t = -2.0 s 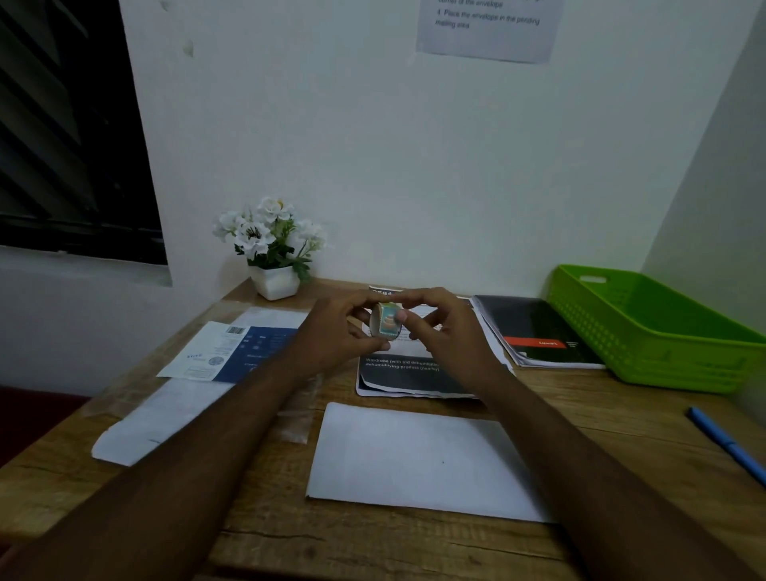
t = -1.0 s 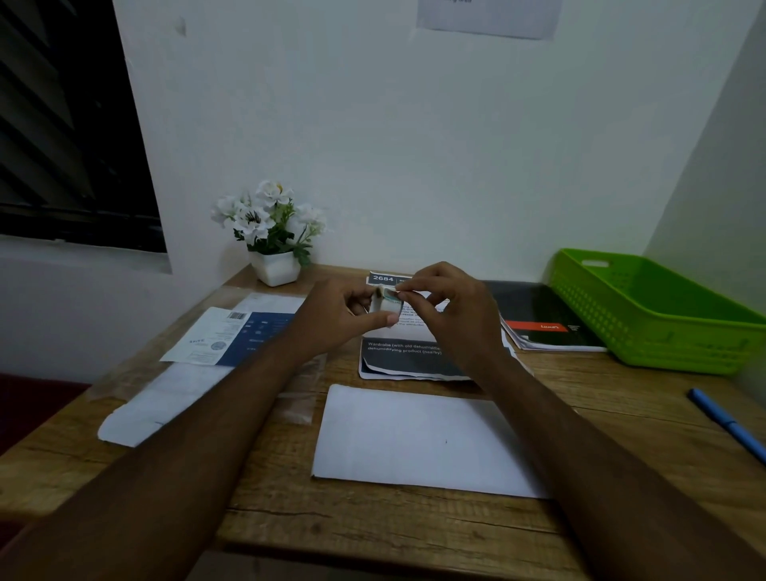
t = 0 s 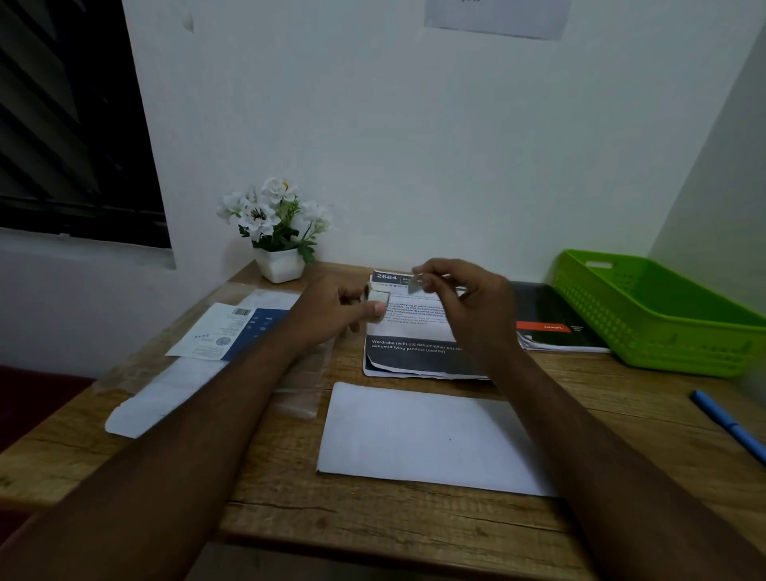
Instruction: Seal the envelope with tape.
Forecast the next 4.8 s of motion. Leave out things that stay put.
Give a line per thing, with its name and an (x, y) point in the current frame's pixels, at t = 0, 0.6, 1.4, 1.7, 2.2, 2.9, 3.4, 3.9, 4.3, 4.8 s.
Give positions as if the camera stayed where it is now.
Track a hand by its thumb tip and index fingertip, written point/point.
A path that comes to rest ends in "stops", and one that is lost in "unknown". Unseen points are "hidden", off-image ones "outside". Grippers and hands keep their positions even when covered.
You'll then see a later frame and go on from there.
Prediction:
small roll of stamp tape: (376, 301) (360, 285) (358, 284) (365, 286) (355, 283) stops
small green stamp: (416, 284) (415, 296) (414, 309) (415, 308) (417, 301) (412, 301) (510, 294) (585, 401) (583, 408) (574, 401)
white envelope: (429, 437) (429, 437) (429, 437) (429, 437) (429, 437) (429, 437) (429, 437) (474, 450) (483, 446) (483, 450)
left hand: (384, 305)/(381, 301) (369, 300)/(365, 277) (351, 280)/(367, 268) (371, 277)/(375, 264) (422, 301)/(412, 299) (408, 303)/(408, 312) (456, 355)/(452, 356) (583, 436)/(564, 405) (570, 407)/(566, 396) (556, 382)/(570, 383)
right hand: (426, 278)/(422, 270) (420, 291)/(421, 285) (420, 299)/(419, 292) (420, 299)/(418, 288) (424, 299)/(422, 278) (420, 298)/(415, 294) (508, 292)/(506, 292) (589, 394)/(587, 400) (585, 407)/(587, 396) (576, 393)/(581, 391)

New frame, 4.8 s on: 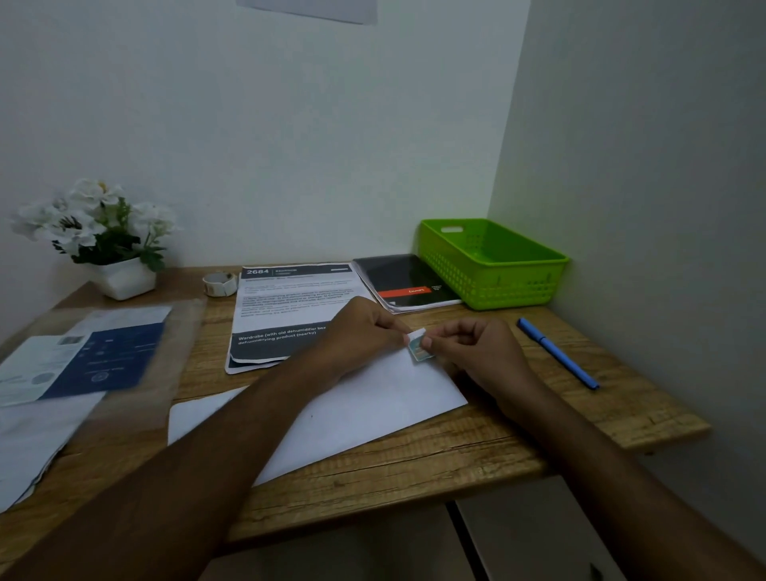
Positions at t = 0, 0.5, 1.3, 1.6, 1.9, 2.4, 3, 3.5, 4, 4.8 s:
small green stamp: (420, 349) (419, 349) (418, 350) (420, 344) (419, 336) (417, 337) (416, 341) (418, 338) (412, 339) (551, 249)
white envelope: (333, 411) (331, 410) (328, 408) (331, 407) (330, 405) (327, 405) (329, 408) (328, 407) (327, 406) (452, 216)
left hand: (405, 336)/(416, 334) (406, 334)/(414, 331) (410, 334)/(416, 331) (422, 335)/(420, 334) (409, 325)/(416, 325) (408, 325)/(413, 321) (416, 326)/(410, 336) (411, 337)/(417, 328) (387, 332)/(415, 318) (517, 299)/(458, 237)
right hand: (421, 341)/(425, 339) (420, 341)/(431, 336) (416, 337)/(428, 334) (414, 334)/(432, 333) (418, 337)/(420, 340) (418, 335)/(417, 340) (412, 346)/(414, 345) (413, 355)/(414, 346) (415, 347)/(414, 348) (538, 256)/(539, 256)

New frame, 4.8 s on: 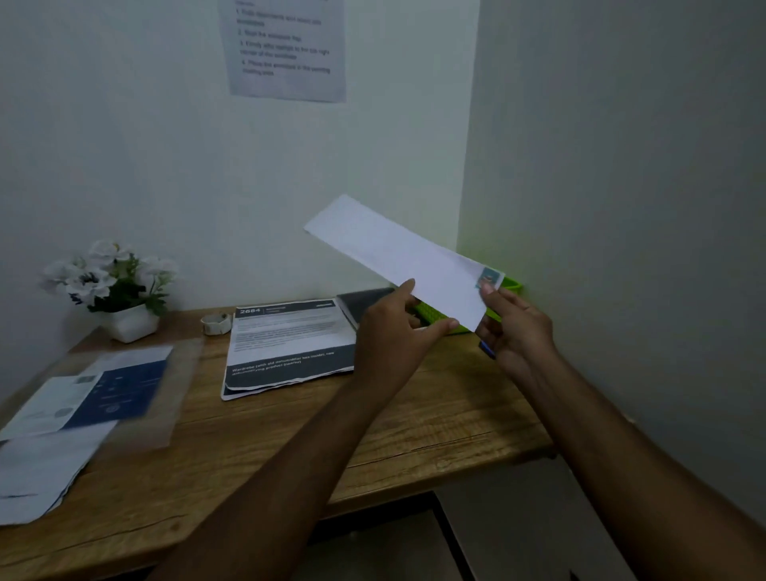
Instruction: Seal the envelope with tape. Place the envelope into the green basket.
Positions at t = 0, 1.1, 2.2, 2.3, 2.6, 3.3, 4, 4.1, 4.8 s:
white envelope: (405, 258) (479, 285) (467, 288) stops
left hand: (457, 322)/(410, 274) (470, 288)/(457, 292) (310, 322)/(300, 324) (281, 335)/(270, 339) (257, 369)/(245, 369) (255, 389)/(248, 387) (229, 384)/(237, 380) (233, 381)/(240, 377) (228, 364)/(233, 345)
right hand: (477, 286)/(481, 286) (487, 279)/(493, 286) (361, 289)/(367, 298) (320, 313)/(328, 316) (282, 380)/(290, 367) (270, 376)/(276, 373) (301, 370)/(304, 368) (297, 372)/(303, 370) (322, 347)/(318, 340)

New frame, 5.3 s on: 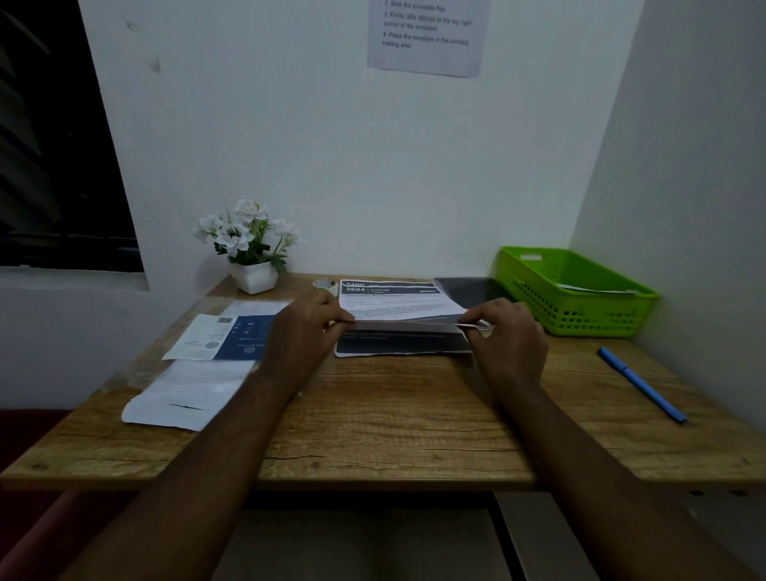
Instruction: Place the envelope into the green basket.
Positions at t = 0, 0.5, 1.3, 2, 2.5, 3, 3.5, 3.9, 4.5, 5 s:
printed sheet numbered 2684: (400, 307) (404, 329) (418, 375) (418, 376) (418, 378) (412, 371) (413, 370) (415, 374) (411, 390) (413, 390)
left hand: (347, 324)/(352, 316) (348, 369)/(360, 351) (365, 429)/(352, 427) (367, 341)/(349, 328) (367, 344)/(349, 325) (360, 343)/(346, 331) (349, 345)/(345, 332) (345, 347)/(344, 319) (357, 341)/(354, 339) (371, 358)/(355, 331)
right hand: (469, 328)/(463, 321) (489, 363)/(479, 344) (513, 440)/(485, 420) (456, 337)/(470, 335) (454, 339)/(469, 335) (459, 339)/(472, 339) (471, 345)/(472, 334) (475, 343)/(473, 341) (471, 337)/(465, 347) (458, 360)/(464, 340)

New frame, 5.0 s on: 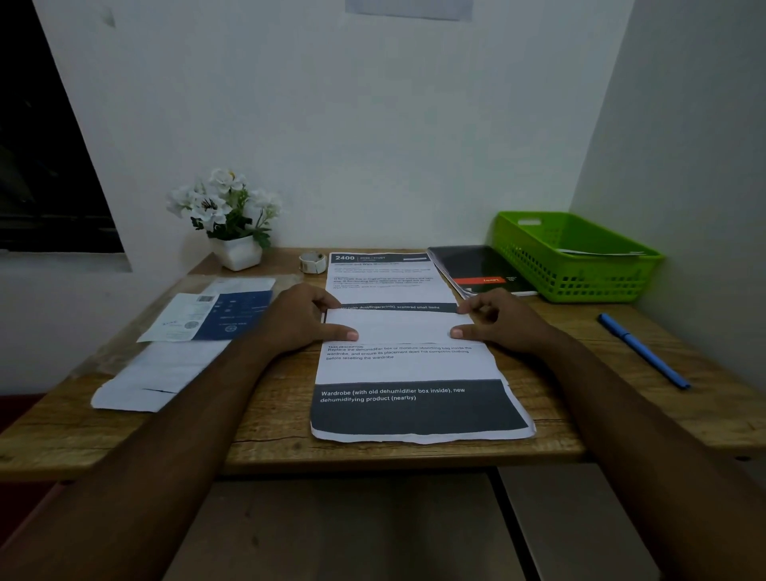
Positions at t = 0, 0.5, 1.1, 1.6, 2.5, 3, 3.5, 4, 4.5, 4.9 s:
printed sheet numbered 2684: (407, 363) (408, 360) (409, 360) (411, 367) (412, 380) (410, 378) (414, 370) (414, 354) (414, 351) (411, 361)
left hand: (359, 333)/(342, 306) (357, 337)/(341, 303) (353, 339)/(354, 300) (353, 349)/(356, 331) (356, 368)/(351, 349) (355, 380)/(357, 339) (353, 374)/(351, 341) (352, 357)/(341, 335) (350, 358)/(335, 343) (333, 350)/(333, 352)
right hand: (450, 332)/(457, 311) (447, 334)/(458, 311) (449, 330)/(463, 312) (470, 347)/(477, 340) (468, 380)/(461, 337) (469, 382)/(458, 340) (475, 367)/(485, 343) (475, 346)/(495, 323) (477, 344)/(496, 331) (484, 352)/(496, 345)

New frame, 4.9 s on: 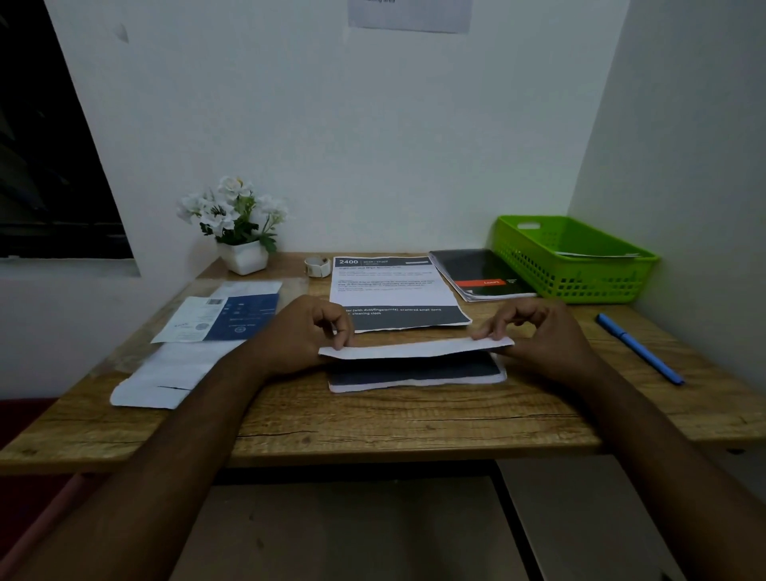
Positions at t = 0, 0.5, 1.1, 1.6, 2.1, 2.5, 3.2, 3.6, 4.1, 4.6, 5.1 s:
white envelope with open flap: (195, 353) (195, 353) (195, 353) (195, 353) (195, 353) (177, 353) (163, 353) (176, 368) (187, 350) (204, 337) (367, 300)
clear plastic packet with blue label: (217, 319) (217, 319) (217, 319) (217, 319) (217, 319) (208, 316) (200, 311) (202, 319) (199, 317) (196, 312) (190, 324)
left hand: (340, 350)/(339, 350) (316, 341)/(343, 354) (389, 370)/(381, 353) (345, 358)/(361, 352) (164, 385)/(168, 348) (157, 357)/(153, 347) (141, 345)/(143, 337) (135, 337)/(145, 340) (134, 356)/(152, 329) (172, 385)/(160, 314) (183, 362)/(180, 311)
right hand: (484, 350)/(496, 343) (470, 369)/(479, 365) (426, 379)/(408, 353) (488, 356)/(480, 342) (244, 388)/(249, 370) (153, 404)/(168, 371) (153, 351)/(153, 350) (171, 382)/(176, 357) (195, 353)/(185, 338) (231, 327)/(228, 353) (452, 309)/(430, 285)

